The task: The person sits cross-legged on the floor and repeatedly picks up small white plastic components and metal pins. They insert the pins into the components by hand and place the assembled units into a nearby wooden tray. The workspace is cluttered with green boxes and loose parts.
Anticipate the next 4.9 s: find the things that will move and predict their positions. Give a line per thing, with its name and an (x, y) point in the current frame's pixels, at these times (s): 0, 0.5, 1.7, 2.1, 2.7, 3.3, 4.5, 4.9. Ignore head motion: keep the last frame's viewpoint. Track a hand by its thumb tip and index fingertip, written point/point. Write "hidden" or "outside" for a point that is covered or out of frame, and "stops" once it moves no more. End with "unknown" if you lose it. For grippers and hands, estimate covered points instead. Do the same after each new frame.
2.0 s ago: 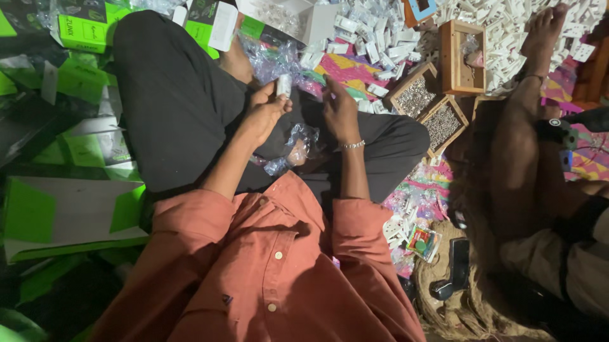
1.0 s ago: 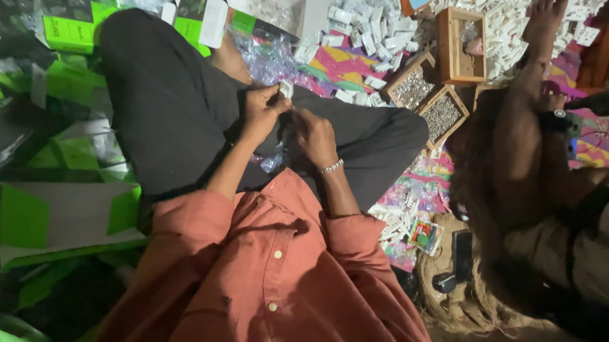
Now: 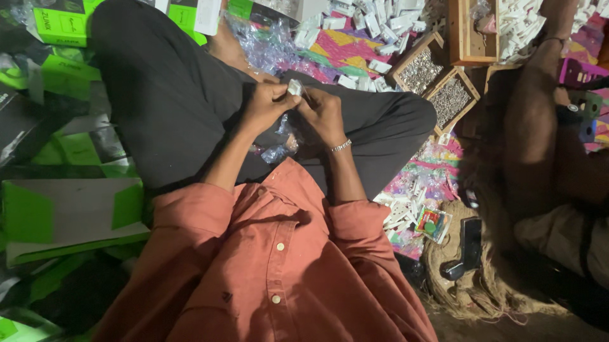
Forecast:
small white plastic component: (294, 88) (291, 87) (283, 91) (289, 96) (290, 91) (287, 89) (282, 101) (275, 97)
left hand: (299, 99)/(298, 97) (292, 91)/(294, 75) (287, 94)/(287, 81) (295, 97)/(287, 93) (291, 88)/(289, 85) (292, 92)/(288, 81) (283, 86)/(292, 77) (274, 70)/(288, 78)
right hand: (298, 100)/(304, 97) (301, 96)/(302, 96) (298, 86)/(296, 93) (308, 82)/(306, 83) (295, 88)/(294, 90) (303, 85)/(305, 95) (310, 78)/(312, 77) (328, 78)/(325, 85)

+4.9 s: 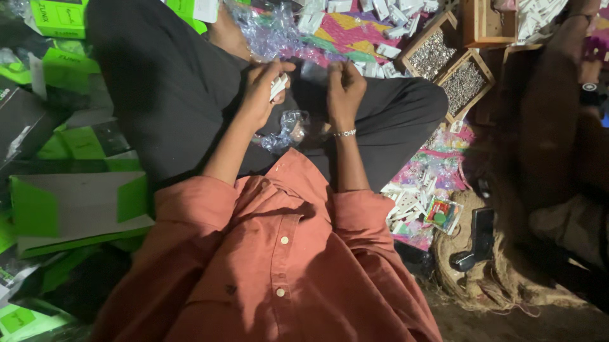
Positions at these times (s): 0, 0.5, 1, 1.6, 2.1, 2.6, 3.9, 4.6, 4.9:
small white plastic component: (279, 86) (289, 104) (288, 97) (281, 92) hidden hidden hidden hidden hidden
small white plastic component: hidden hidden hidden hidden hidden hidden (283, 78) (273, 84) (272, 86)
left hand: (276, 59)/(291, 67) (288, 68)/(294, 57) (271, 57)/(300, 66) (257, 51)/(280, 48) (264, 55)/(288, 58) (267, 58)/(290, 63) (275, 61)/(282, 50) (269, 56)/(278, 67) (267, 57)/(276, 69)
right hand: (333, 65)/(330, 72) (295, 93)/(288, 83) (371, 59)/(376, 48) (278, 104)/(275, 75) outside (377, 34)/(382, 18) (318, 56)/(322, 28) (288, 82)/(287, 73) (284, 85)/(282, 77)

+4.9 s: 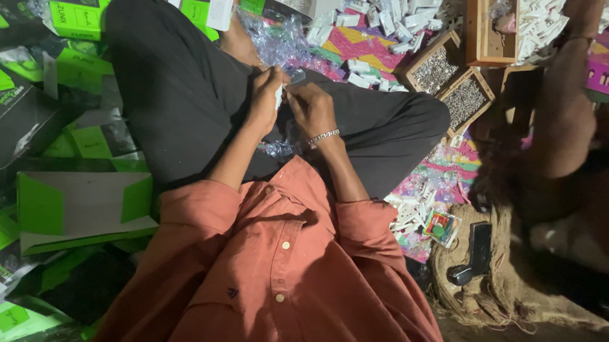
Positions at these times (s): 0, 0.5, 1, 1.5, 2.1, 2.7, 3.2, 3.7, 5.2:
small white plastic component: (279, 95) (277, 94) (285, 95) (290, 86) (283, 79) (288, 81) (281, 74) (282, 75) (286, 83)
left hand: (276, 68)/(284, 80) (276, 67)/(282, 81) (283, 71)/(292, 80) (294, 77)/(295, 78) (296, 88)/(292, 66) (303, 89)/(297, 68) (292, 87)/(291, 71) (286, 74)/(284, 67) (297, 85)/(289, 77)
right hand: (291, 95)/(290, 87) (284, 102)/(288, 98) (284, 100)/(287, 106) (302, 91)/(304, 94) (302, 95)/(299, 86) (375, 99)/(386, 95) (293, 75)/(294, 78) (327, 63)/(329, 68) (336, 69)/(334, 71)

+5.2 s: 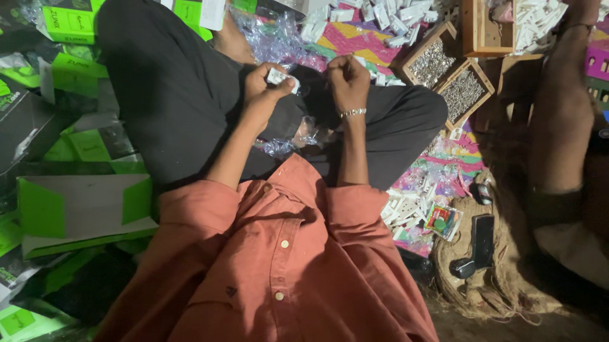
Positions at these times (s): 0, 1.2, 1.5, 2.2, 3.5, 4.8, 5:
small white plastic component: (283, 81) (280, 73) (289, 80) (297, 80) (291, 105) hidden hidden
small white plastic component: hidden hidden hidden hidden hidden (295, 69) (281, 71)
left hand: (293, 82)/(285, 75) (284, 73)/(281, 68) (286, 75)/(286, 69) (296, 96)/(305, 65) (259, 64)/(290, 66) (284, 79)/(286, 69) (278, 77)/(281, 71)
right hand: (332, 65)/(330, 67) (306, 73)/(301, 62) (307, 68)/(303, 58) (329, 62)/(330, 50) (292, 111)/(294, 109) (301, 79)/(308, 64) (284, 83)/(285, 61)

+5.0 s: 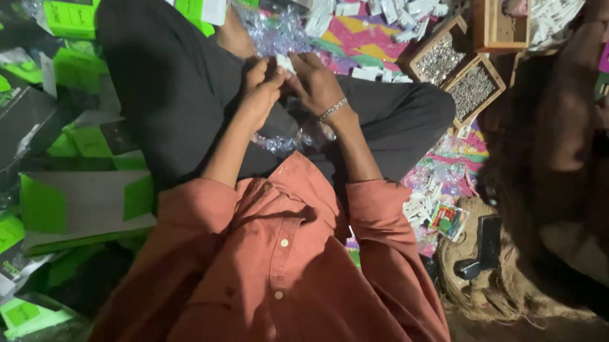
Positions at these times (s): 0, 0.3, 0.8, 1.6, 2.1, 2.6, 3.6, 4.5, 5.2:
small white plastic component: (285, 65) (288, 70) (289, 69) (282, 70) (294, 72) (296, 74) (290, 69) (285, 72) (282, 72)
left hand: (282, 71)/(284, 65) (289, 72)/(285, 64) (292, 76)/(293, 63) (283, 74)/(284, 58) (294, 78)/(292, 60) (297, 83)/(296, 63) (294, 74)/(290, 57) (289, 73)/(289, 60) (289, 76)/(289, 54)
right hand: (287, 77)/(289, 54) (303, 76)/(300, 65) (301, 87)/(299, 80) (293, 81)/(297, 73) (300, 83)/(299, 77) (305, 84)/(308, 86) (305, 62)/(306, 63) (303, 68)/(303, 72) (310, 63)/(312, 63)

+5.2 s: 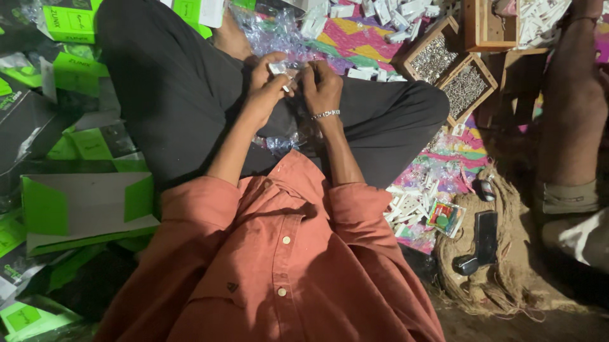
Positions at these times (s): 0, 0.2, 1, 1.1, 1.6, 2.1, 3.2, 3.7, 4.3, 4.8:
small white plastic component: (280, 75) (281, 77) (289, 93) (288, 92) (285, 80) (285, 86) (291, 79) (271, 73) (283, 77) hidden
left hand: (287, 79)/(287, 58) (284, 76)/(285, 60) (295, 81)/(305, 80) (297, 79)/(304, 77) (285, 70)/(295, 65) (291, 71)/(293, 81) (303, 85)/(298, 92) (278, 65)/(267, 52) (242, 56)/(282, 47) (252, 55)/(287, 56)
right hand: (308, 66)/(309, 66) (312, 67)/(314, 73) (301, 80)/(307, 75) (299, 84)/(303, 75) (343, 52)/(339, 55) (308, 68)/(319, 70) (327, 42)/(335, 29) (334, 57)/(345, 36) (287, 95)/(290, 79) (391, 39)/(402, 37)

